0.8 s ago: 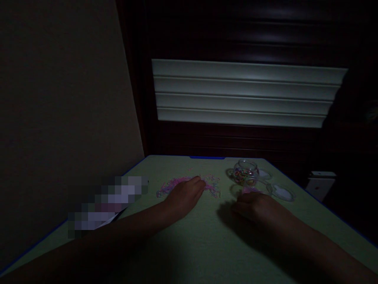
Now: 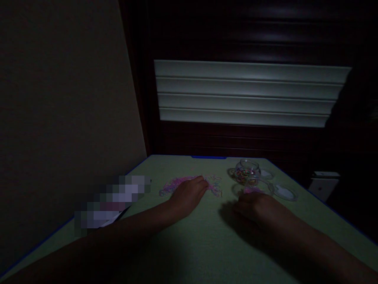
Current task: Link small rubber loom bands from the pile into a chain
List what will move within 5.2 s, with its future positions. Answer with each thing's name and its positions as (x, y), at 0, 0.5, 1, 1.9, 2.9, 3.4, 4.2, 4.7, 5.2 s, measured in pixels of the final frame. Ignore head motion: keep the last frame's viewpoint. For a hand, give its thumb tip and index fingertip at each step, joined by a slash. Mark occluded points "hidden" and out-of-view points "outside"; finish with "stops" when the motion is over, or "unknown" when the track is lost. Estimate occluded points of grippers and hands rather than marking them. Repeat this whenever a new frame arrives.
small pink loom band: hidden hidden hidden hidden (218, 196) (225, 203) (227, 201) (234, 193) (246, 185)
left hand: (207, 188)/(208, 190) (206, 187)/(208, 188) (204, 185)/(206, 187) (206, 185)/(205, 190) (219, 195)/(218, 203) (223, 202)/(222, 208) (223, 203)/(223, 207) (222, 203)/(223, 208) (222, 202)/(221, 211)
right hand: (237, 215)/(240, 222) (237, 215)/(240, 222) (238, 215)/(241, 222) (237, 215)/(242, 223) (237, 211)/(238, 214) (231, 221)/(232, 220) (237, 207)/(226, 206) (244, 200)/(236, 203) unknown

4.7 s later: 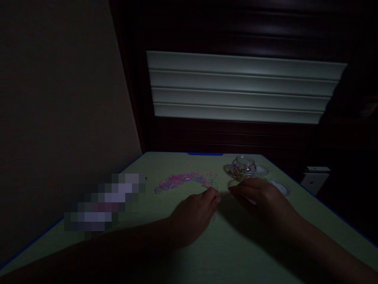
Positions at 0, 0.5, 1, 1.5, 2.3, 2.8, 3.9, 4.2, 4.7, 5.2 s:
small pink loom band: (229, 190) (241, 182) (251, 175) (253, 174) hidden hidden hidden hidden hidden hidden
small pink loom band: (213, 216) (213, 216) (213, 216) (213, 216) (213, 216) (214, 214) (219, 195) (221, 197) (222, 199) (224, 200)
left hand: (217, 200)/(218, 205) (217, 200)/(216, 208) (216, 199)/(215, 208) (214, 197)/(214, 205) (216, 222)/(211, 217) (215, 220)/(213, 221) (213, 197)/(215, 201) (216, 200)/(218, 204) stops

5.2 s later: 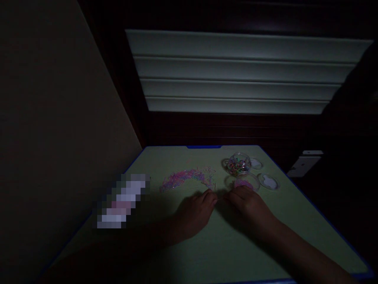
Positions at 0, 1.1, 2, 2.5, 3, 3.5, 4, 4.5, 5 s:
small pink loom band: (221, 199) (247, 177) (245, 178) hidden hidden hidden hidden hidden hidden
left hand: (214, 202)/(215, 203) (213, 203)/(215, 205) (214, 204)/(217, 205) (214, 199)/(217, 201) (203, 181)/(207, 180) (204, 183)/(209, 179) (205, 183)/(209, 183) (205, 183)/(207, 184) (208, 185)/(210, 187)
right hand: (230, 204)/(226, 204) (256, 185)/(250, 182) (251, 186)/(246, 181) (236, 200)/(232, 201) stops

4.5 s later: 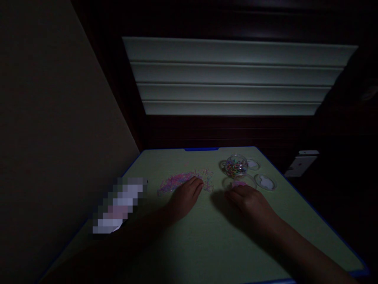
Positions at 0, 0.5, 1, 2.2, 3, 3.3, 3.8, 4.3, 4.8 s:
small pink loom band: hidden (207, 187) (214, 195) (218, 198) (240, 184) (248, 179) hidden hidden hidden
left hand: (202, 186)/(204, 187) (205, 187)/(206, 189) (210, 194)/(211, 199) (215, 198)/(215, 203) (212, 198)/(213, 201) (212, 197)/(213, 201) (212, 197)/(213, 201) (212, 198)/(212, 204) (198, 185)/(200, 188)

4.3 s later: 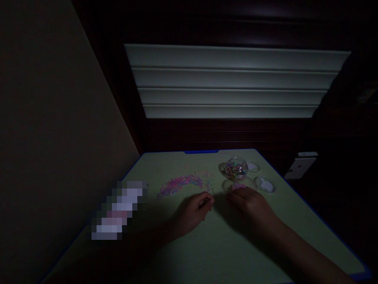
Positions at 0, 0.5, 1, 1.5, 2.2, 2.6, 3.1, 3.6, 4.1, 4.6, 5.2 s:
small pink loom band: hidden hidden hidden hidden hidden hidden hidden (208, 193) (213, 198) (216, 201) (219, 200)
left hand: (213, 201)/(213, 207) (198, 188)/(201, 191) (199, 190)/(200, 189) (200, 188)/(200, 190) (198, 187)/(199, 191) (196, 187)/(199, 188) (197, 187)/(200, 187) (207, 195)/(209, 200) (209, 199)/(210, 203) (212, 201)/(214, 205) (213, 202)/(215, 207)
right hand: (232, 202)/(230, 205) (230, 205)/(229, 208) (230, 206)/(229, 208) (230, 206)/(228, 208) (230, 205)/(228, 208) (231, 206)/(227, 207) (230, 205)/(228, 208) (231, 203)/(230, 206) (230, 204)/(224, 200) (228, 206)/(225, 205) (231, 206)/(227, 209)

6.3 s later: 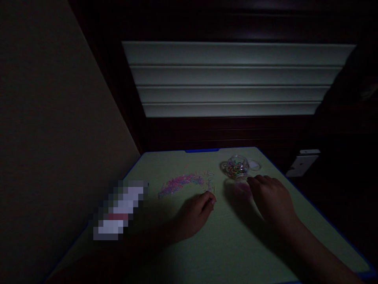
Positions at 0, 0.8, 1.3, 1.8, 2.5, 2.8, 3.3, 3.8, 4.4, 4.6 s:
left hand: (213, 201)/(214, 207) (213, 202)/(214, 207) (212, 200)/(213, 205) (200, 188)/(203, 189) (196, 184)/(198, 185) (195, 184)/(198, 184) (190, 186)/(195, 182) (191, 185)/(193, 184) (195, 185)/(195, 187) (196, 185)/(196, 187)

